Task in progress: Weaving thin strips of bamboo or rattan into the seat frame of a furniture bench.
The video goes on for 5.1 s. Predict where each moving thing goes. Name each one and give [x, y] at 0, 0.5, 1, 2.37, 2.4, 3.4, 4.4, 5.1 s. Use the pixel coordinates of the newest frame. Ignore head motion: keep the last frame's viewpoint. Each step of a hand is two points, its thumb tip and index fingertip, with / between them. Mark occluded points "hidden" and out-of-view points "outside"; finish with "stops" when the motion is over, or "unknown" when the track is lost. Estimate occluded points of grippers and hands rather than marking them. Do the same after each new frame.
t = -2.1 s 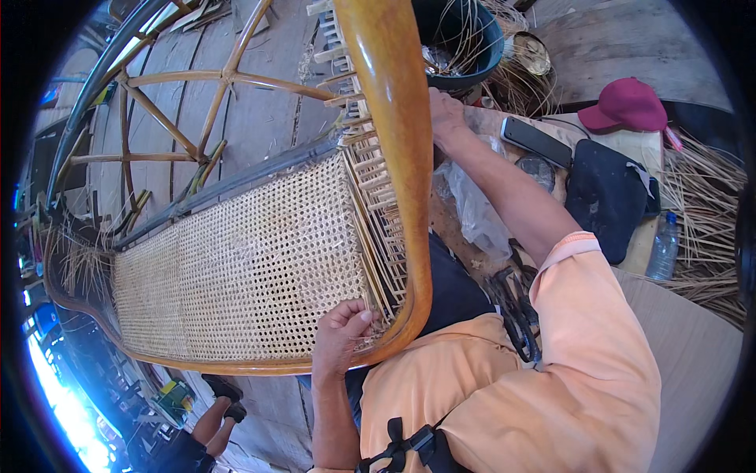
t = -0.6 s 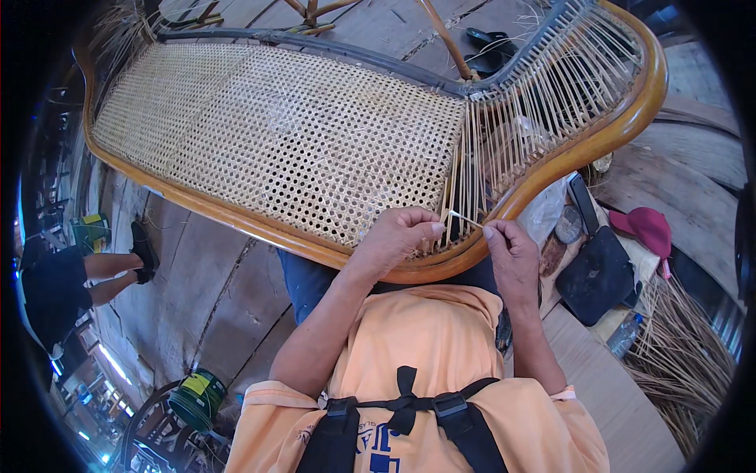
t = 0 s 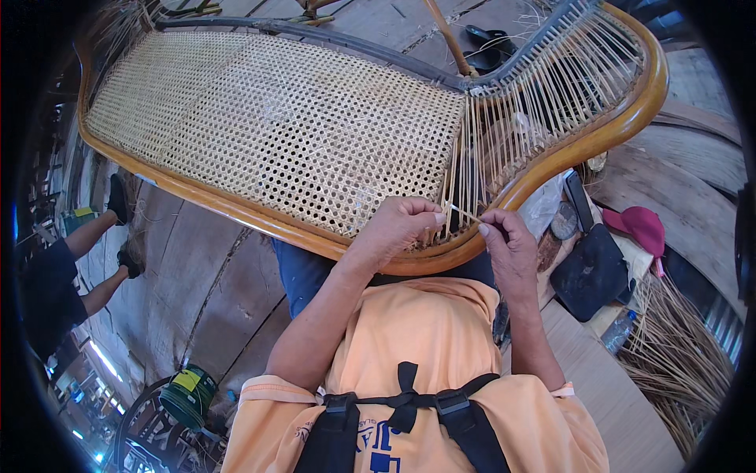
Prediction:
thin glue-tipped stick: [464, 213] [463, 214] [463, 213] [488, 222] [505, 224] hidden hidden hidden
short rattan strip: [443, 212] [443, 209] [443, 211] hidden hidden [399, 224] stops
left hand: [442, 217]/[444, 221] [442, 218]/[442, 221] [441, 218]/[440, 219] [435, 216]/[432, 219] [431, 215]/[427, 218] [412, 205]/[408, 210] [414, 202]/[410, 205] [414, 193]/[408, 200]
right hand: [482, 228]/[483, 220] [482, 229]/[485, 221] [483, 221]/[480, 218] [521, 230]/[511, 235] [535, 234]/[523, 239] [545, 263]/[542, 261] [505, 259]/[507, 258] [497, 297]/[499, 292]

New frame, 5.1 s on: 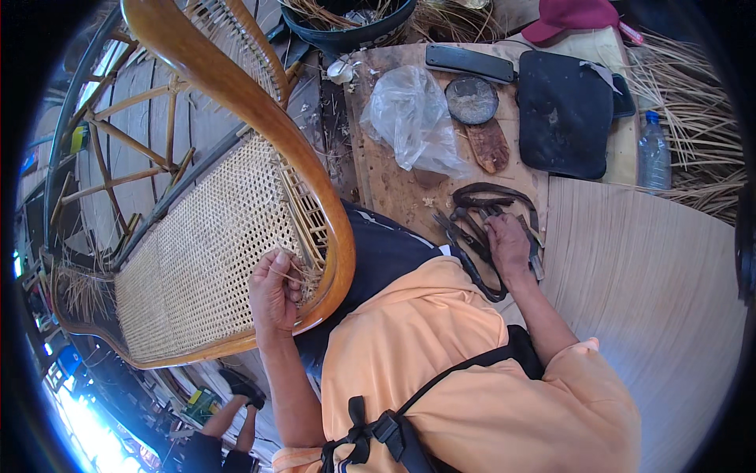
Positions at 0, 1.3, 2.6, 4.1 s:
left hand: [282, 252]/[289, 258] [312, 245]/[319, 251] [309, 264]/[313, 260] [319, 260]/[326, 257]
right hand: [491, 227]/[489, 220] [433, 211]/[432, 206] [301, 222]/[304, 220] [288, 218]/[279, 210]

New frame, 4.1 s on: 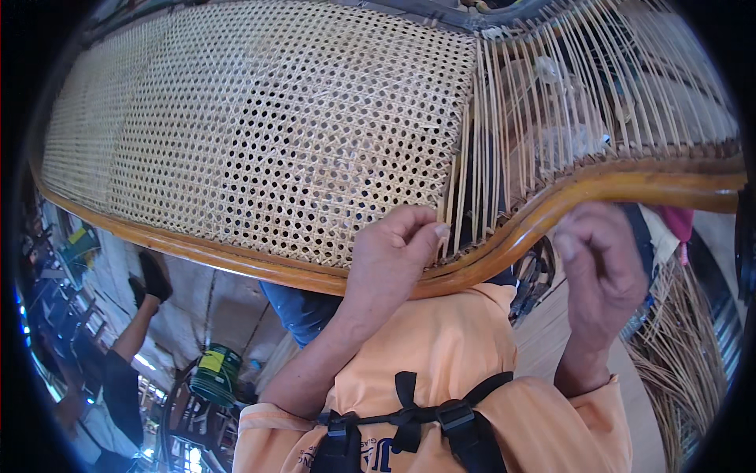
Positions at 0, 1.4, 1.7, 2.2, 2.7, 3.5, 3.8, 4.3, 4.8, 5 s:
left hand: [439, 234]/[441, 231] [412, 208]/[413, 196] [416, 205]/[415, 196] [414, 204]/[413, 197] [410, 205]/[412, 190] [419, 200]/[418, 197] [416, 196]/[413, 190] [414, 197]/[407, 190] [417, 188]/[404, 184] [426, 191]/[418, 187]
right hand: [556, 239]/[567, 231] [518, 256]/[523, 252] [520, 255]/[522, 250] [521, 252]/[522, 249] [519, 253]/[521, 247] [521, 254]/[523, 249] [525, 256]/[527, 250] stops

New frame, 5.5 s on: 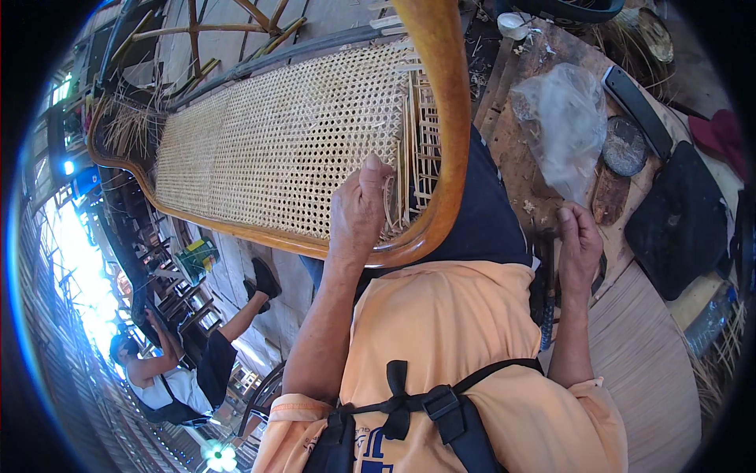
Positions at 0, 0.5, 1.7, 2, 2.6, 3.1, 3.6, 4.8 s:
thin metal awl: hidden hidden hidden [424, 187] [436, 191] stops
left hand: [372, 160]/[383, 175] [348, 182]/[380, 185] [409, 254]/[406, 232] [405, 257]/[405, 236] [400, 263]/[404, 240] [397, 262]/[402, 239] [394, 261]/[398, 237] [412, 259]/[412, 245]
right hand: [564, 212]/[561, 208] [572, 236]/[572, 225] [410, 176]/[422, 178] [421, 181]/[430, 178] [433, 183]/[440, 174] [441, 182]/[439, 172] [437, 179]/[436, 170] [431, 174]/[439, 170]

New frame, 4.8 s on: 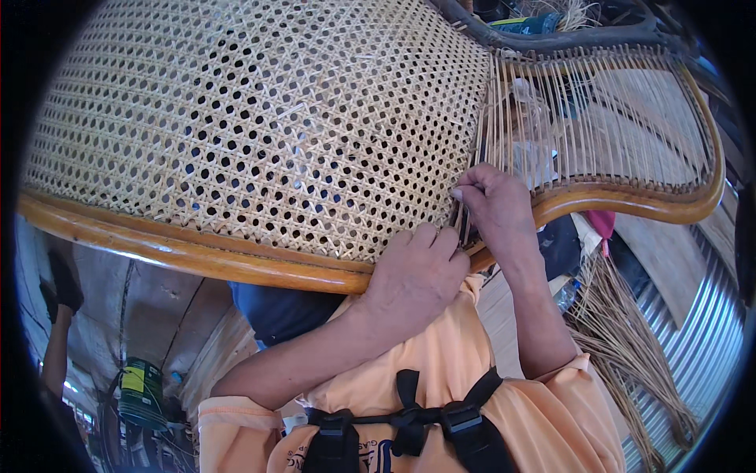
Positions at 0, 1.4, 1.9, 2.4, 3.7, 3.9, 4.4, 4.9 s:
left hand: [448, 279]/[450, 264] [441, 262]/[451, 222] [442, 261]/[450, 223] [442, 262]/[449, 225] [435, 190]/[417, 133] [434, 186]/[416, 127] [420, 176]/[405, 121] [420, 172]/[403, 115]
right hand: [460, 189]/[464, 187] [466, 185]/[462, 177] [462, 182]/[459, 175] [466, 178]/[472, 165] [557, 179]/[558, 168] [537, 238]/[537, 232] [482, 248]/[480, 247] [482, 231]/[487, 225]

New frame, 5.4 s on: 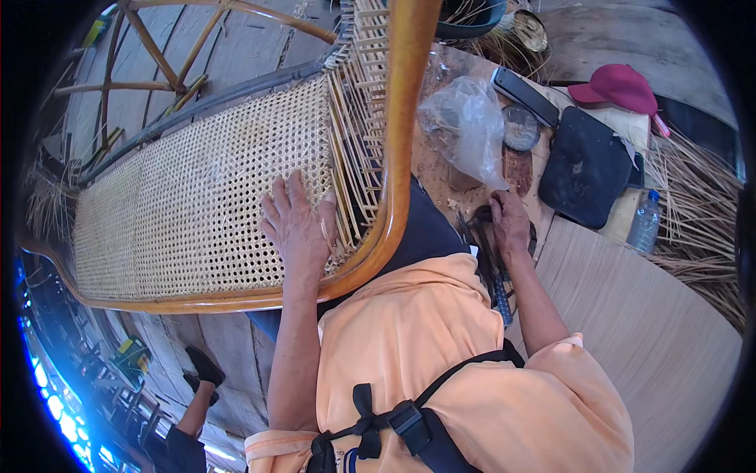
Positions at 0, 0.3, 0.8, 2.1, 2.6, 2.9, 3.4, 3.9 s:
left hand: [329, 200]/[293, 175] [329, 200]/[291, 175] [335, 198]/[300, 174] [345, 241]/[342, 208] [349, 238]/[343, 208] [343, 235]/[340, 203] [341, 238]/[341, 207] [317, 252]/[315, 222]
right hand: [493, 203]/[495, 196] [487, 195]/[488, 185] [467, 221]/[465, 209] [360, 182]/[360, 179] [365, 186]/[366, 184] [356, 182]/[354, 180] [337, 149]/[305, 151] [331, 154]/[309, 154]

